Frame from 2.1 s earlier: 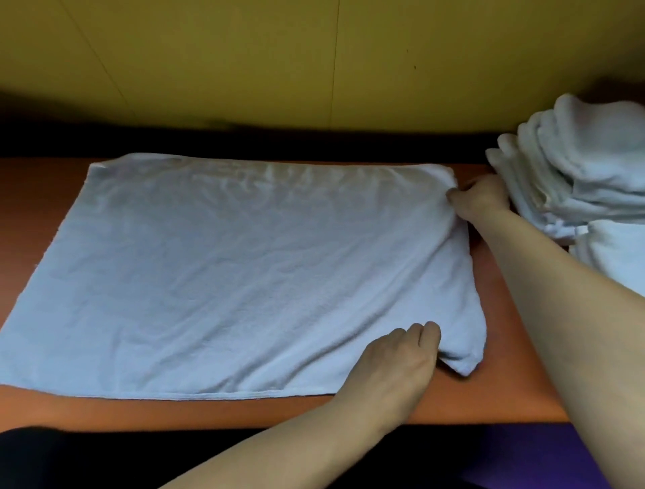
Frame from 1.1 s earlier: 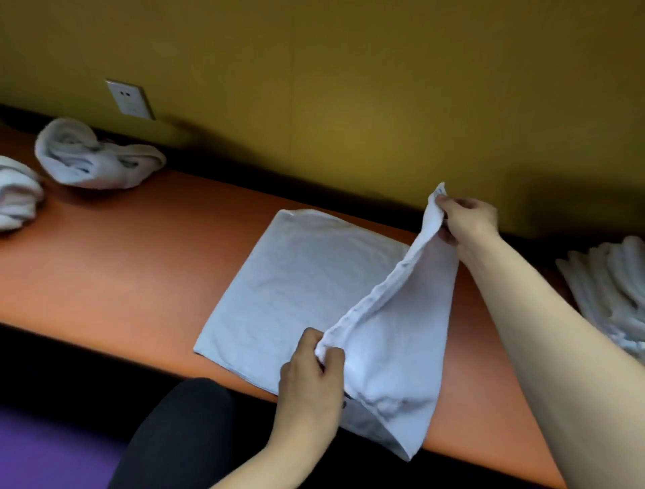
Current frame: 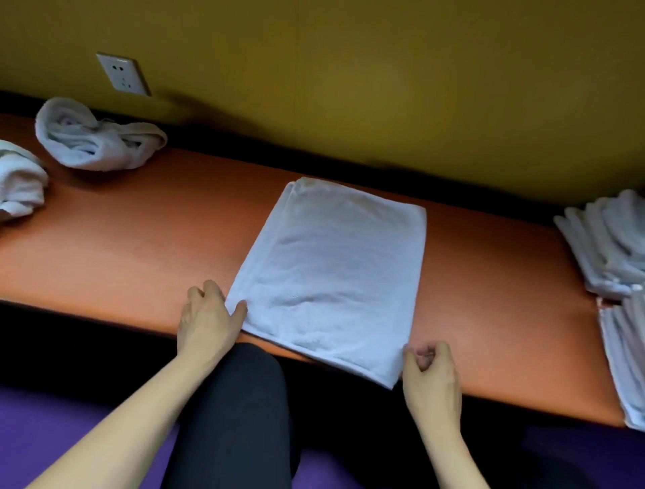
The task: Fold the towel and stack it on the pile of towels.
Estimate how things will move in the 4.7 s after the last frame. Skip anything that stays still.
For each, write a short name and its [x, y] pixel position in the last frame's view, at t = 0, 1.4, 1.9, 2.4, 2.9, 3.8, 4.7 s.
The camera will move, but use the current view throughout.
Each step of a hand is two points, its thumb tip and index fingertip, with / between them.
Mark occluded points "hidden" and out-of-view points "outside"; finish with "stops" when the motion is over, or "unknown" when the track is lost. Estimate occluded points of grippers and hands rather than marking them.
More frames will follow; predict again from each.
white towel: [333, 277] [381, 346] [361, 297] [362, 300] [349, 294] [312, 292] [501, 321]
left hand: [243, 302]/[221, 305] [263, 329]/[261, 338] [279, 240]/[271, 250] [312, 302]/[318, 272] [281, 289]/[275, 264] [291, 287]/[260, 291] [430, 309]/[429, 298]
right hand: [405, 351]/[416, 359] [491, 352]/[490, 350] [443, 249]/[438, 258] [429, 322]/[444, 329] [414, 285]/[410, 295] [355, 289]/[360, 287] [485, 321]/[491, 303]

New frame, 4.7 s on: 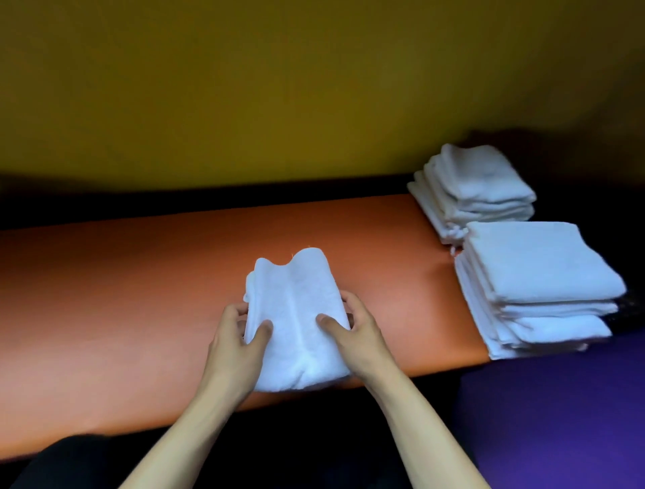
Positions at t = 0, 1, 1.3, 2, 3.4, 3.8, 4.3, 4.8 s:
white towel: [296, 321] [483, 161] [474, 163] [480, 161] stops
white towel with a tear: outside outside outside outside outside outside outside [73, 332]
left hand: [265, 323]/[259, 313] [475, 177]/[461, 144] [467, 195]/[470, 174] [393, 236]/[392, 212] outside outside [28, 359]/[49, 346] [132, 402]/[159, 390]
right hand: [320, 316]/[323, 295] [514, 145]/[529, 126] [498, 175]/[495, 165] [438, 213]/[435, 188] [63, 323]/[72, 287] [63, 323]/[69, 285] [92, 331]/[91, 299] [156, 327]/[161, 329]

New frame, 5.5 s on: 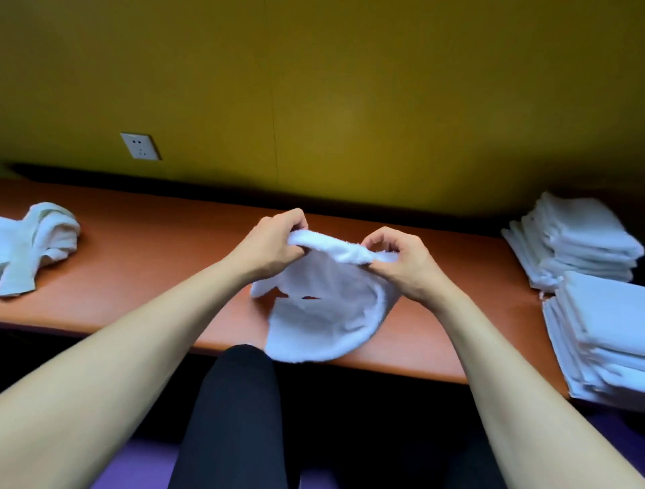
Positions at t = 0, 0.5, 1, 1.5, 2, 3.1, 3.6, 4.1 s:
white towel with a tear: [328, 294] [357, 304] [331, 339] [354, 372] [335, 302] [339, 285] [342, 283] [360, 281]
left hand: [303, 247]/[299, 242] [229, 217]/[220, 216] [90, 249]/[103, 233] [123, 263]/[121, 259] [178, 228]/[185, 221] [341, 268]/[345, 250] [352, 249]/[348, 229] [481, 366]/[468, 345]
right hand: [362, 263]/[364, 253] [460, 303]/[491, 309] [589, 305]/[557, 280] [621, 282]/[608, 294] [513, 252]/[513, 256] [449, 262]/[450, 254] [445, 253]/[449, 242] [459, 255]/[463, 258]

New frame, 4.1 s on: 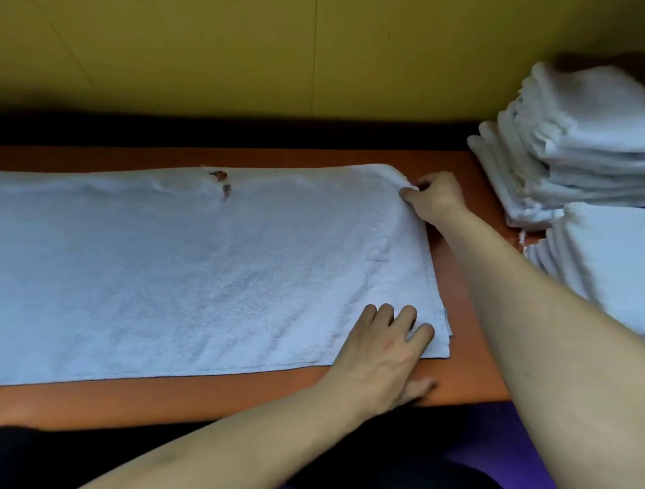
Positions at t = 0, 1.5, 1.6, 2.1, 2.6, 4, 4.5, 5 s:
white towel with a tear: [217, 270] [86, 305] [67, 307] [72, 280] [103, 285] [94, 357] [141, 329] [128, 327]
left hand: [429, 376]/[410, 341] outside outside outside outside outside outside outside/[13, 332]
right hand: [403, 189]/[410, 192] [85, 95]/[101, 98] [32, 95]/[39, 95] [29, 236]/[21, 241] [188, 370]/[222, 370] [237, 284]/[243, 301] [254, 290]/[280, 288] [205, 310]/[208, 314]

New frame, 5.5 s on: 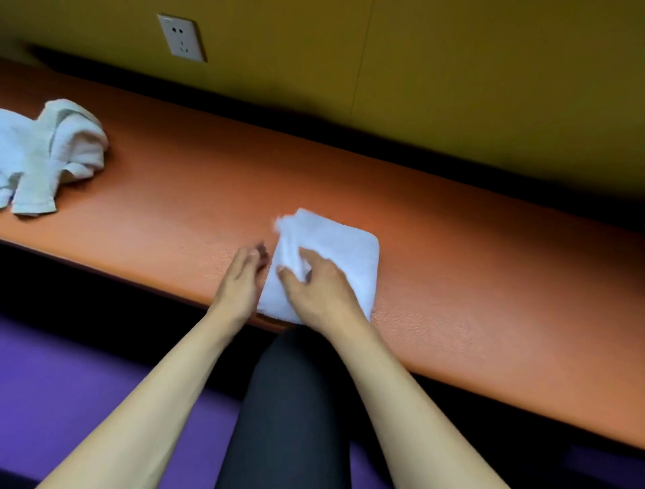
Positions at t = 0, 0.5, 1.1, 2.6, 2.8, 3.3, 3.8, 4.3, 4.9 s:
white towel with a tear: [328, 267] [327, 274] [426, 298] outside outside stops
left hand: [256, 251]/[267, 243] [305, 279]/[286, 259] [438, 305]/[433, 280] outside outside outside/[635, 367] [339, 327]/[341, 296] [157, 272]/[156, 251] [88, 166]/[72, 126]
right hand: [283, 266]/[290, 260] [361, 280]/[378, 273] [508, 318]/[515, 303] outside outside outside [416, 320]/[414, 279] [215, 250]/[205, 224] [200, 248]/[203, 211]

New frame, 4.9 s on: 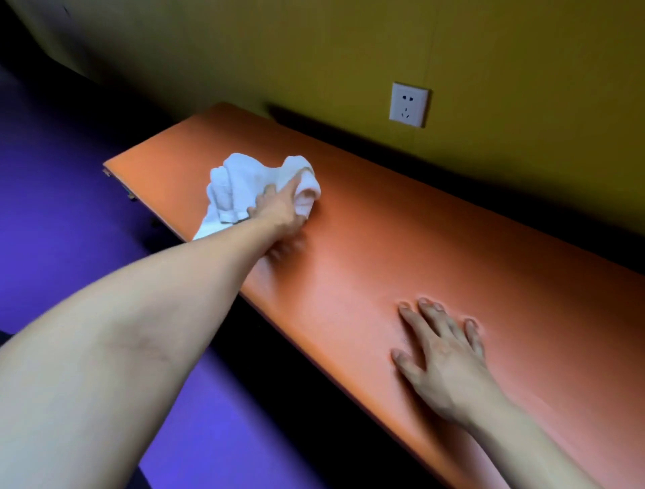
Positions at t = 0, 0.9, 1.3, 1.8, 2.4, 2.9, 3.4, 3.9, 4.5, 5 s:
white towel with frayed edges: [257, 194] [465, 326] outside hidden hidden hidden hidden outside outside outside
left hand: [298, 218]/[298, 179] [459, 413]/[481, 390] [638, 482]/outside unknown
right hand: [394, 344]/[404, 296] [532, 432]/[532, 375] outside unknown

